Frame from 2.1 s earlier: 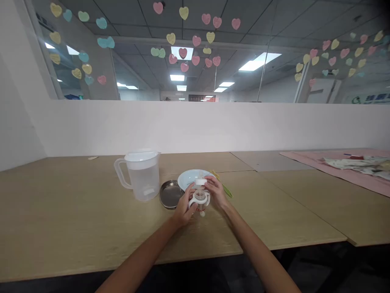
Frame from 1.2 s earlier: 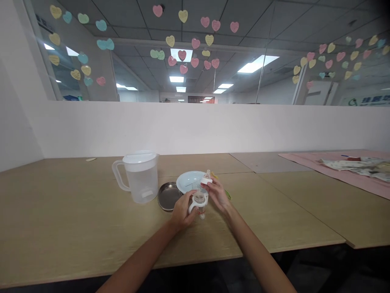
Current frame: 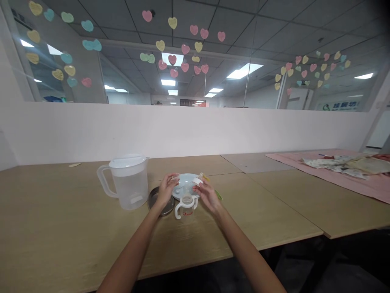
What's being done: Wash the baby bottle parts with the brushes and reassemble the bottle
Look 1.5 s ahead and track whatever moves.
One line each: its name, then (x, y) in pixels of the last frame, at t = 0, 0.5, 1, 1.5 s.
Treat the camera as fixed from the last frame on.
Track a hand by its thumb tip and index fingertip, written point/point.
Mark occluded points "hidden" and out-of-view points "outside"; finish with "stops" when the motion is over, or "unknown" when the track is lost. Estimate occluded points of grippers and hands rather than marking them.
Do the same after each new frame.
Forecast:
white screw collar ring: (197, 181) (198, 181) (188, 160) (185, 156)
left hand: (177, 179)/(176, 175) (182, 188)/(184, 186) (183, 157)/(183, 164) (183, 152)/(183, 161)
right hand: (199, 184)/(198, 180) (197, 185)/(199, 179) (188, 161)/(185, 159) (186, 144)/(185, 154)

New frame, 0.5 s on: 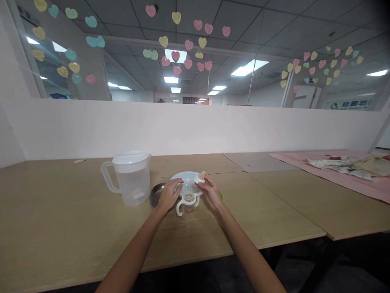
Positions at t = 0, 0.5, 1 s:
white screw collar ring: (199, 180) (190, 158) (187, 154)
left hand: (183, 186)/(185, 184) (185, 155)/(185, 163) (185, 150)/(185, 159)
right hand: (199, 184)/(200, 177) (190, 159)/(187, 157) (188, 142)/(187, 152)

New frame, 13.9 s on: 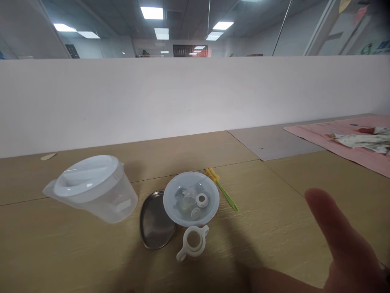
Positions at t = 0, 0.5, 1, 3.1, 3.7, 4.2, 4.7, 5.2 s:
thin bottle straw with round disc: (188, 192) (188, 192) hidden hidden hidden hidden hidden (201, 178)
yellow sponge brush with green handle: (222, 189) (222, 189) (222, 189) (232, 178) (233, 176) (233, 176) (233, 176) (220, 167)

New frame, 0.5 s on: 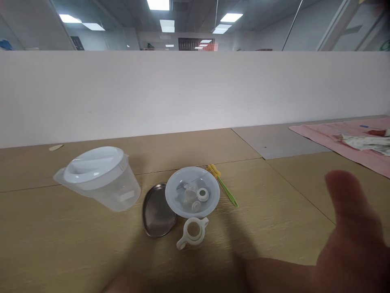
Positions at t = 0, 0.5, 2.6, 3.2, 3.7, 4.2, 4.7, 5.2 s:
thin bottle straw with round disc: (188, 186) hidden hidden hidden hidden hidden (199, 174) (183, 170)
yellow sponge brush with green handle: (222, 185) (222, 185) (232, 174) (233, 172) (233, 172) (233, 172) (221, 162) (217, 159)

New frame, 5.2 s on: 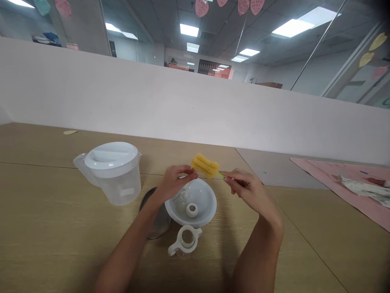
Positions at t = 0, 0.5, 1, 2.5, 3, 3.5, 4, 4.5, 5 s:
thin bottle straw with round disc: (190, 177) (190, 172) (183, 162) (171, 160) (155, 196) (149, 204) stops
clear plastic bottle cap: (184, 198) (184, 198) (184, 198) (184, 198) (184, 198) (188, 189) (191, 181) (189, 175) (187, 176)
yellow sponge brush with green handle: (221, 173) (222, 174) (212, 170) (214, 185) (218, 185) (221, 182) (218, 185) (212, 183) (214, 182)
left hand: (198, 175)/(198, 179) (194, 171)/(192, 179) (183, 160)/(185, 160) (172, 160)/(172, 159) (159, 190)/(158, 192) unknown
right hand: (227, 177)/(218, 172) (228, 176)/(220, 173) (218, 176)/(211, 173) (224, 188)/(214, 186) (228, 190)/(218, 181) (232, 189)/(221, 179) (228, 190)/(220, 193) (222, 188)/(215, 187) (223, 186)/(217, 188)

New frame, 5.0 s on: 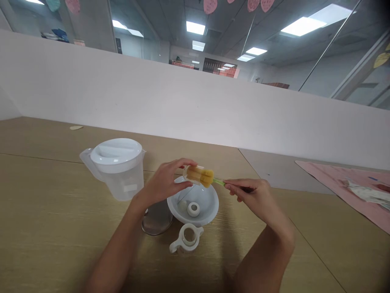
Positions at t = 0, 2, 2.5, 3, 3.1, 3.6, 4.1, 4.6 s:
clear silicone nipple: (183, 206) (183, 206) (183, 206) (183, 206) (183, 206) (183, 194) (184, 181) (186, 186)
clear plastic bottle cap: (193, 173) hidden hidden hidden (163, 193) stops
yellow sponge brush with green handle: (218, 181) (222, 179) (220, 179) (220, 179) (220, 179) (220, 182) (211, 186) (209, 189)
right hand: (227, 186)/(220, 187) (231, 182)/(226, 184) (229, 183)/(223, 183) (229, 183)/(223, 182) (229, 183)/(224, 182) (230, 185)/(223, 182) (222, 191)/(215, 186) (219, 192)/(213, 186)

